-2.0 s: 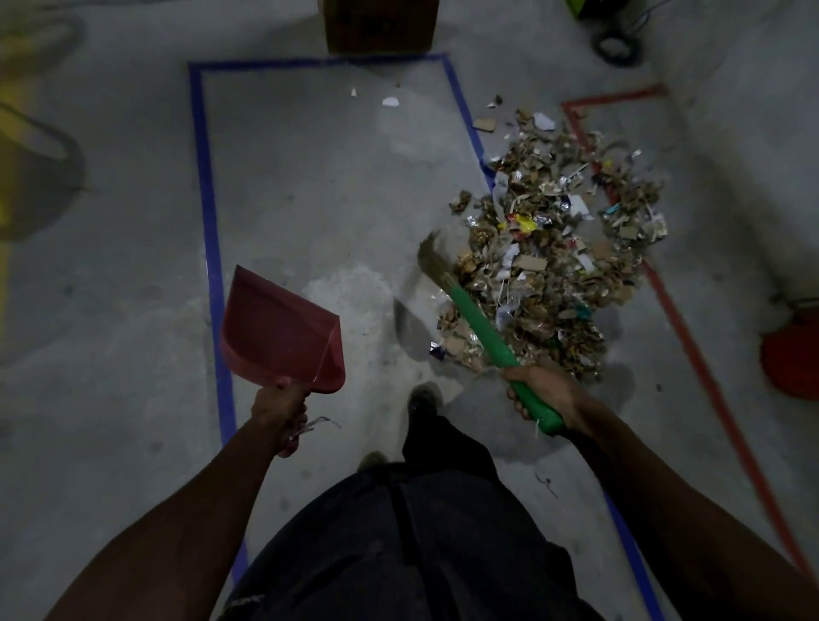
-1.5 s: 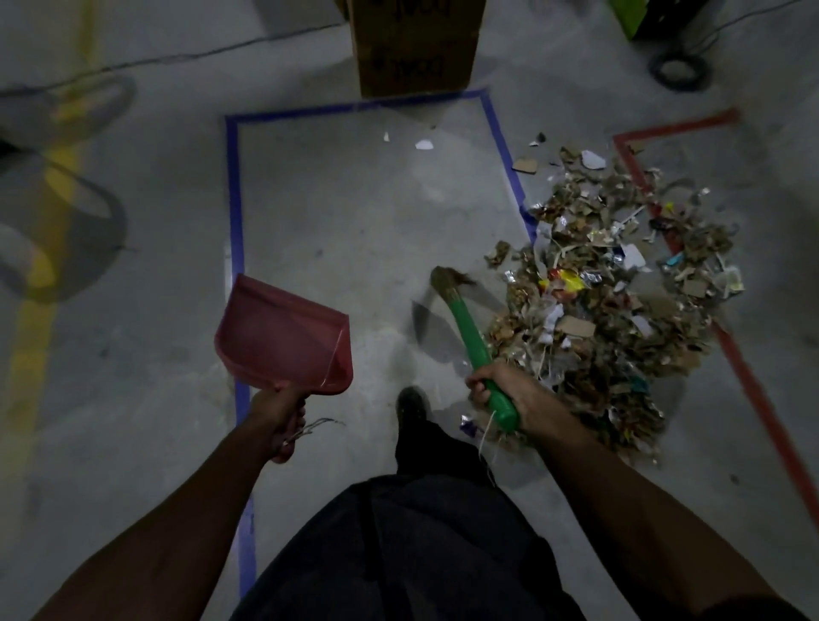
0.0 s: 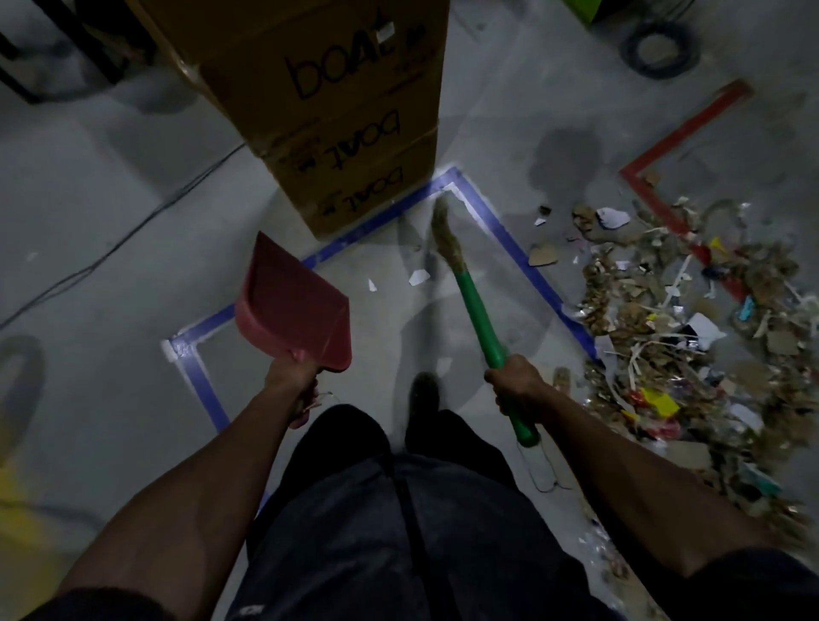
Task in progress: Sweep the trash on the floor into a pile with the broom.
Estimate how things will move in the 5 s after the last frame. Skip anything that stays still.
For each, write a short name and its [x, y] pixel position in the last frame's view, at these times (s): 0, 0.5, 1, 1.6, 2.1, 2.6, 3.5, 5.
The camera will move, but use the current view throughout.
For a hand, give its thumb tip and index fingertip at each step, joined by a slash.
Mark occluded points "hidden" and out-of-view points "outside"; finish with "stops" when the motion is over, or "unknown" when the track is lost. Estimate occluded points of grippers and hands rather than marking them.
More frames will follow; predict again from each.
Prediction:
red plastic dustpan: [293, 310] [291, 233] [307, 215] [301, 200] [311, 188] [352, 173] [493, 187] [580, 255]
grass broom with green handle: [475, 307] [355, 278] [448, 263] [402, 237] [392, 243] [412, 248] [565, 277] [705, 343]
pile of paper and cardboard scraps: [697, 371] [697, 371] [697, 371] [697, 371] [697, 371] [697, 371] [697, 371] [710, 412]
left hand: [325, 368]/[314, 371] [292, 279]/[287, 286] [305, 261]/[297, 263] [295, 247]/[288, 249] [303, 235]/[290, 239] [323, 226]/[314, 221] [469, 245]/[463, 240] [560, 312]/[553, 312]
right hand: [489, 377]/[496, 378] [374, 347]/[387, 351] [421, 305]/[421, 320] [372, 269]/[373, 282] [370, 278]/[374, 293] [390, 295]/[387, 312] [545, 322]/[550, 326] [659, 381]/[657, 388]

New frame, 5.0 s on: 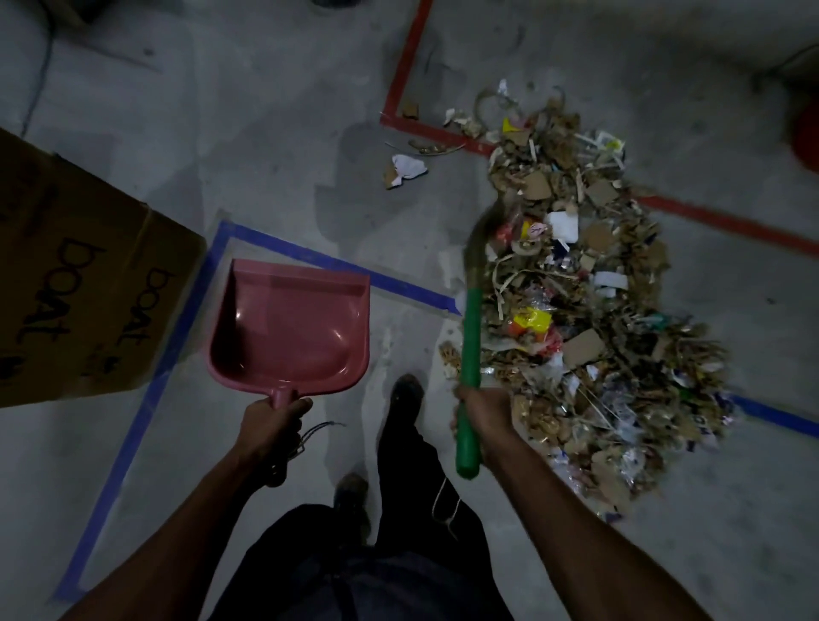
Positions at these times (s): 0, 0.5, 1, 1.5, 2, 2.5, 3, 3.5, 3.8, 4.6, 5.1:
red plastic dustpan: [290, 328] [281, 406] [321, 480] [418, 478] [475, 454] [456, 483] [344, 576] [270, 520] [245, 397] [175, 110] [202, 7]
grass broom with green handle: [472, 323] [482, 391] [449, 503] [532, 476] [623, 399] [663, 460] outside [497, 539] [455, 416] [344, 161] [346, 64]
pile of paper and cardboard scraps: [576, 301] [573, 374] [584, 410] [651, 382] [675, 356] [691, 397] outside [628, 571] [602, 451] [464, 201] [486, 129]
left hand: [309, 403]/[298, 412] [299, 482]/[287, 493] [333, 554]/[324, 568] [444, 547]/[438, 554] [502, 518]/[496, 527] [483, 551]/[476, 558] outside [298, 595]/[287, 599] [274, 475]/[265, 479] [185, 186]/[166, 189] [202, 79]/[191, 83]
right hand: [453, 392]/[455, 400] [468, 449]/[476, 447] [472, 591]/[481, 596] [573, 556]/[577, 559] [618, 441]/[621, 445] [643, 502]/[649, 508] outside [479, 587]/[476, 579] [419, 447]/[418, 450] [310, 213]/[310, 208] [315, 127]/[322, 125]

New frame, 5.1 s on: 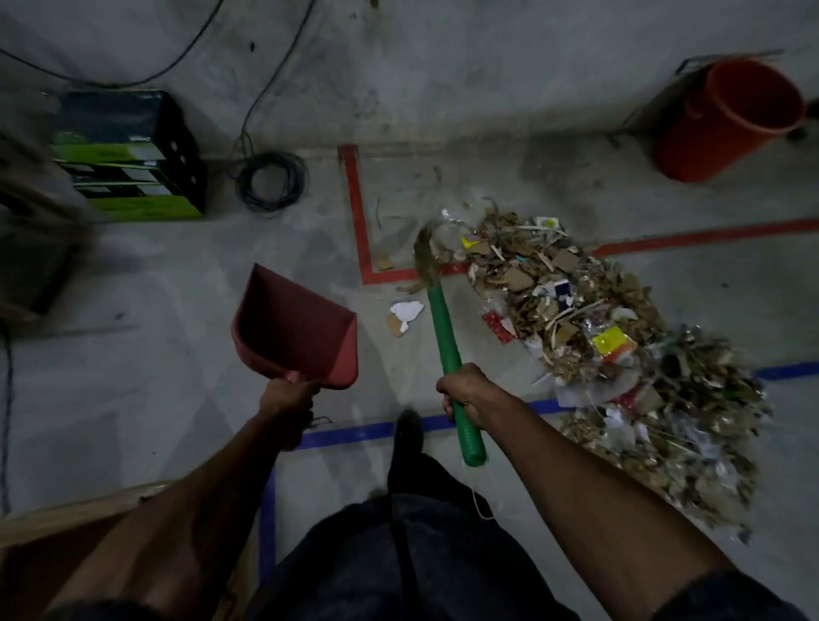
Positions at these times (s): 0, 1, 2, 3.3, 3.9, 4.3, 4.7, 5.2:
red plastic dustpan: [296, 330] [294, 191] [314, 193] [362, 305] [351, 394] [395, 471] [564, 615] outside
grass broom with green handle: [443, 327] [360, 229] [426, 257] [510, 338] [514, 439] [564, 567] outside outside
pile of paper and cardboard scraps: [612, 352] [526, 226] [535, 236] [608, 329] [650, 441] [620, 364] stops
left hand: [315, 387]/[311, 397] [299, 231]/[294, 236] [308, 237]/[302, 235] [367, 359]/[362, 366] [361, 449]/[349, 464] [417, 539]/[395, 552] outside outside
right hand: [442, 388]/[445, 383] [354, 272]/[363, 278] [401, 295]/[400, 301] [497, 372]/[497, 379] [508, 497]/[520, 489] outside outside outside

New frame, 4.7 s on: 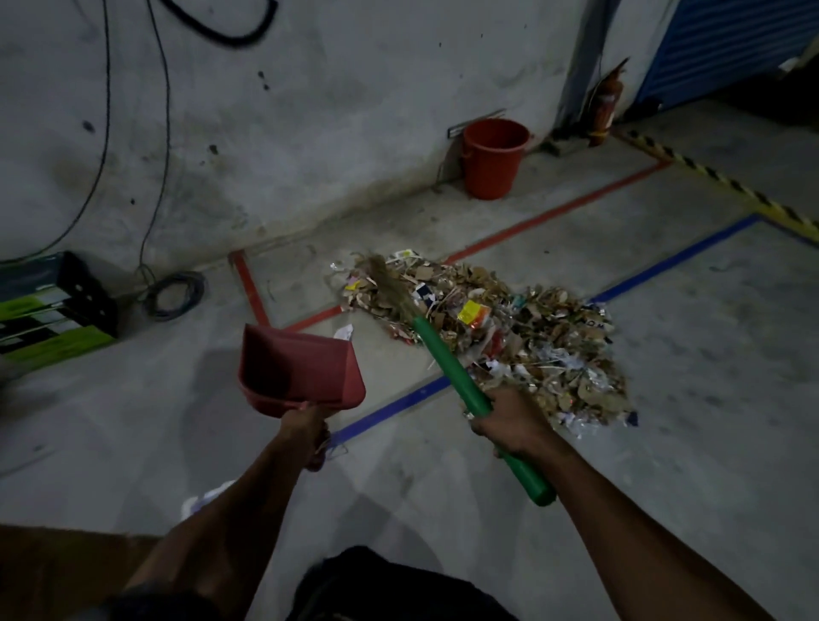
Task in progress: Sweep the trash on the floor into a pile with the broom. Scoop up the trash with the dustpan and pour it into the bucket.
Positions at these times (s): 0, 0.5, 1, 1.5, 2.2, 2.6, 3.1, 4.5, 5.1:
red plastic dustpan: [301, 371] [462, 351] [550, 260] [643, 212] [599, 161] [588, 158] [592, 161] [544, 238] [596, 217]
grass broom with green handle: [443, 356] [595, 317] [669, 237] [717, 169] [620, 114] [573, 129] [547, 145] [507, 217] [543, 176]
left hand: [338, 410]/[318, 424] [494, 386]/[487, 394] [579, 284]/[573, 293] [662, 225]/[674, 233] [619, 164]/[619, 168] [604, 158]/[605, 158] [602, 159]/[607, 152] [553, 225]/[555, 220] [603, 207]/[607, 201]
right hand: [473, 427]/[477, 413] [637, 380]/[633, 371] [714, 279]/[711, 273] [764, 188]/[753, 190] [656, 117]/[650, 120] [592, 125]/[585, 126] [565, 139]/[555, 140] [507, 228]/[507, 226] [542, 187]/[532, 190]

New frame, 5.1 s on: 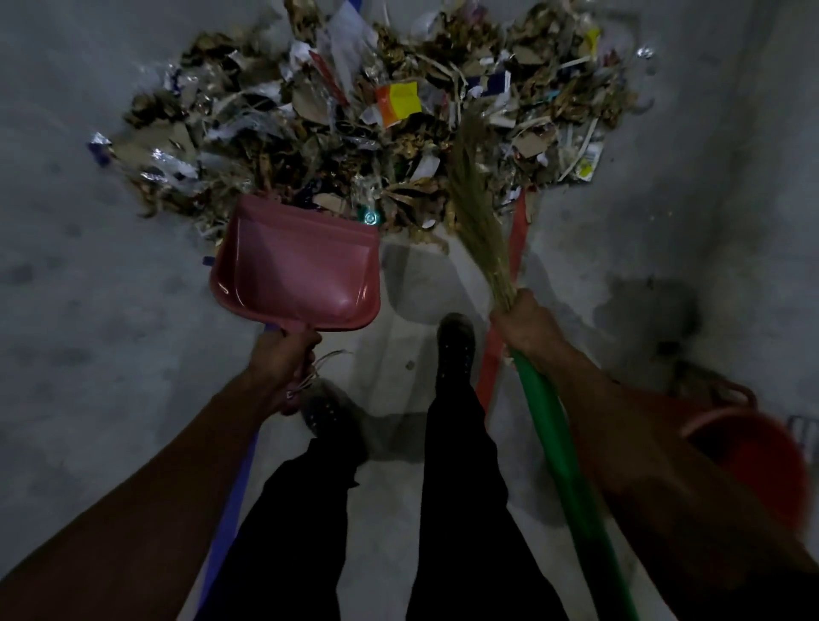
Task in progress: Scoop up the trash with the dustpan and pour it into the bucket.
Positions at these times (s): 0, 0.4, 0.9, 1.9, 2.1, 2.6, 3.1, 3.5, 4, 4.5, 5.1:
red plastic dustpan: [298, 265] [189, 314] [173, 360] [243, 329] [246, 318] [246, 308] [245, 304] [241, 303] [233, 315] [248, 317] [255, 324]
grass broom with green handle: [522, 352] [436, 345] [354, 328] [341, 274] [329, 222] [309, 237] [306, 230] [312, 224] [336, 291] [335, 330] [332, 351]
pile of paper and cardboard scraps: [371, 122] [371, 122] [371, 122] [371, 122] [357, 146] [346, 140] [347, 139] [342, 142] [364, 163] [380, 174] [376, 181]
left hand: [316, 338]/[311, 347] [224, 386]/[216, 399] [201, 418]/[201, 425] [251, 371]/[251, 380] [254, 354]/[248, 364] [252, 337]/[239, 352] [247, 335]/[235, 349] [239, 338]/[230, 347] [218, 355]/[212, 354] [227, 354]/[220, 348] [247, 361]/[234, 362]
right hand: [494, 306]/[509, 302] [417, 338]/[427, 332] [334, 327]/[340, 297] [327, 275]/[333, 236] [307, 215]/[306, 176] [295, 240]/[285, 216] [293, 236]/[295, 224] [297, 234]/[297, 220] [326, 292]/[325, 261] [323, 324]/[325, 296] [321, 347]/[328, 322]

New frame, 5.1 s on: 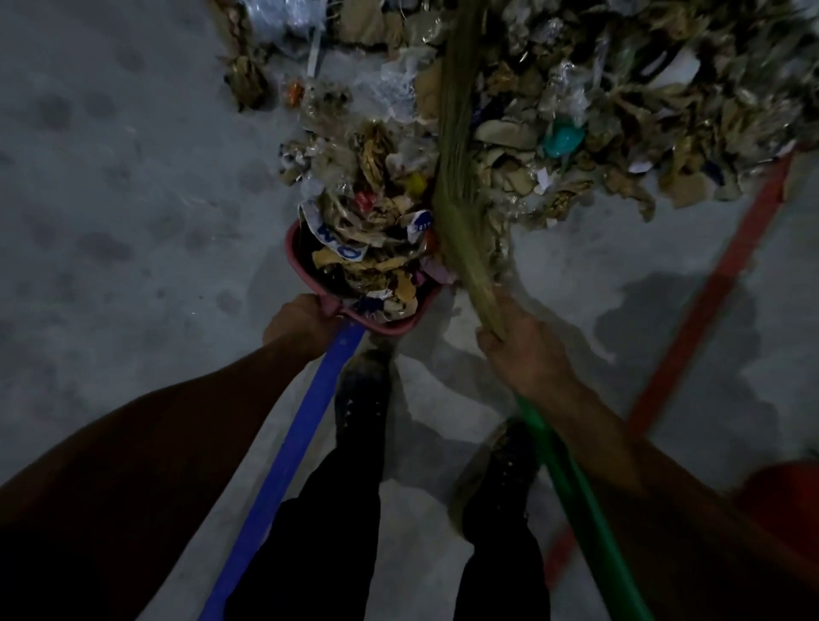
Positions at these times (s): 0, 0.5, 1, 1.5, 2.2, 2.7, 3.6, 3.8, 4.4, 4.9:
red plastic dustpan: [366, 260] [345, 249] [336, 238] [432, 216] hidden outside outside outside outside hidden
grass broom with green handle: [494, 333] [474, 271] [471, 337] [734, 528] hidden outside outside outside outside hidden
pile of paper and cardboard scraps: [576, 83] [542, 88] outside stops
left hand: [346, 313]/[323, 309] [323, 306]/[307, 305] [308, 310]/[295, 311] [368, 372]/[338, 376] unknown
right hand: [479, 324]/[493, 284] [456, 269]/[462, 251] [457, 336]/[470, 282] [700, 504]/[749, 372] unknown

